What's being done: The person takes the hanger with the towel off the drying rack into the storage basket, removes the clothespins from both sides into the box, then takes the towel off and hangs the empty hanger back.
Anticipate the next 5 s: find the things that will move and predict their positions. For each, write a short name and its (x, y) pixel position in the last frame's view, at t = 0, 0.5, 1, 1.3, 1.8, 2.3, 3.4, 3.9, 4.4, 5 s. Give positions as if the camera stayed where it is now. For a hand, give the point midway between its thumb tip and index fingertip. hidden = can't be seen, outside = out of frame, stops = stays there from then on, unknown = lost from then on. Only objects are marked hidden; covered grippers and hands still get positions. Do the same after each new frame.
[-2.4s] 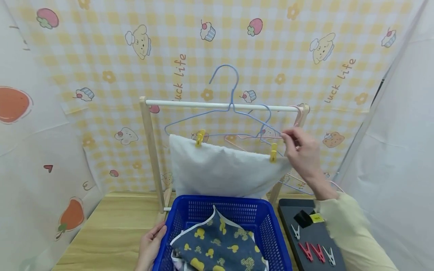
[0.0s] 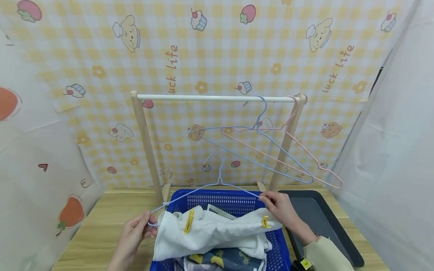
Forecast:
yellow clothespin: (266, 222) (263, 228) (262, 221) (261, 219) (262, 213) (288, 200) (306, 217) (307, 224) stops
right hand: (258, 201) (259, 200) (259, 222) (257, 217) (262, 206) (284, 194) (304, 213) (303, 217) (302, 217) (291, 206)

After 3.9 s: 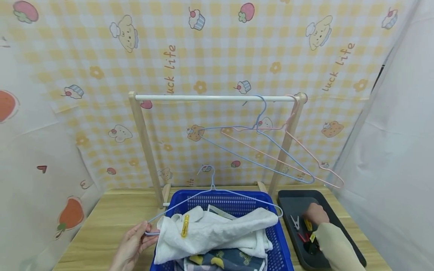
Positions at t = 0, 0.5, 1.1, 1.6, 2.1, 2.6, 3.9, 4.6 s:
yellow clothespin: (185, 226) (185, 226) (186, 226) (186, 226) (185, 226) (186, 226) (211, 201) (270, 203)
right hand: (304, 217) (303, 217) (292, 206) (271, 198) (243, 200) (200, 215) (208, 202) (267, 200)

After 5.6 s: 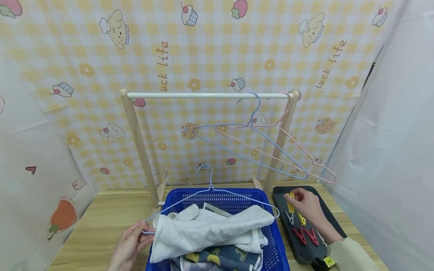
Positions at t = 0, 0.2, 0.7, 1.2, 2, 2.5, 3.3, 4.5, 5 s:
light blue wire hanger: (211, 190) (211, 189) (211, 189) (211, 190) (208, 186) (210, 185) (202, 178) hidden (205, 173)
white towel: (206, 231) (206, 231) (207, 231) (207, 232) (205, 230) (206, 229) (204, 228) (202, 221) (210, 227)
yellow clothespin: (291, 202) (299, 207) (308, 216) (309, 217) (312, 219) stops
left hand: (144, 226) (144, 225) (144, 225) (144, 226) (144, 225) (146, 223) (137, 217) unknown
right hand: (286, 198) (295, 202) (304, 211) unknown

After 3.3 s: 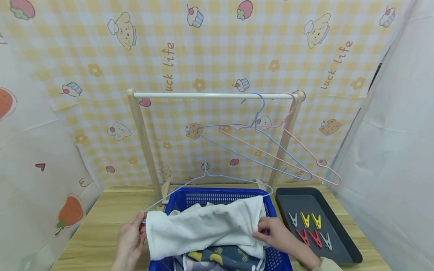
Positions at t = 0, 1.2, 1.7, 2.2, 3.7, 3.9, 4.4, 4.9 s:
light blue wire hanger: (205, 177) hidden (208, 173) (202, 180) (193, 180) (192, 182) (192, 182) (196, 180)
right hand: (253, 235) (260, 241) (260, 213) (260, 231) (257, 239) (261, 253) (263, 249) (242, 223)

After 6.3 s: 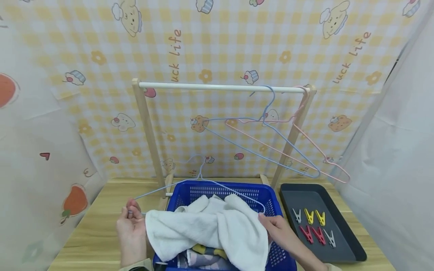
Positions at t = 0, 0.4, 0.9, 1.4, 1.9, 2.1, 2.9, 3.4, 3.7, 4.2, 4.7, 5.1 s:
light blue wire hanger: (200, 180) (203, 177) (197, 175) (198, 172) (197, 174) (190, 173) (192, 174) (192, 163) (199, 167) (212, 177) (215, 178) (221, 173)
left hand: (121, 204) (126, 202) (121, 203) (121, 201) (119, 201) (113, 203) (114, 202) (117, 198) (124, 197) (134, 197) (138, 197) (149, 200)
right hand: (253, 225) (237, 226) (233, 249) (237, 228) (233, 234) (242, 243) (243, 232) (265, 242) (260, 212) (264, 192) (257, 200) (269, 194)

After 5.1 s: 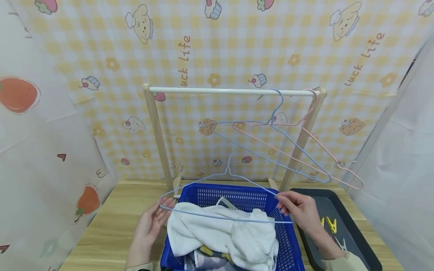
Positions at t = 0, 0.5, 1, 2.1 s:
light blue wire hanger: (228, 175) (239, 156) (253, 123) hidden
left hand: (158, 201) (159, 206) (170, 216) unknown
right hand: (276, 199) (298, 185) (312, 161) unknown

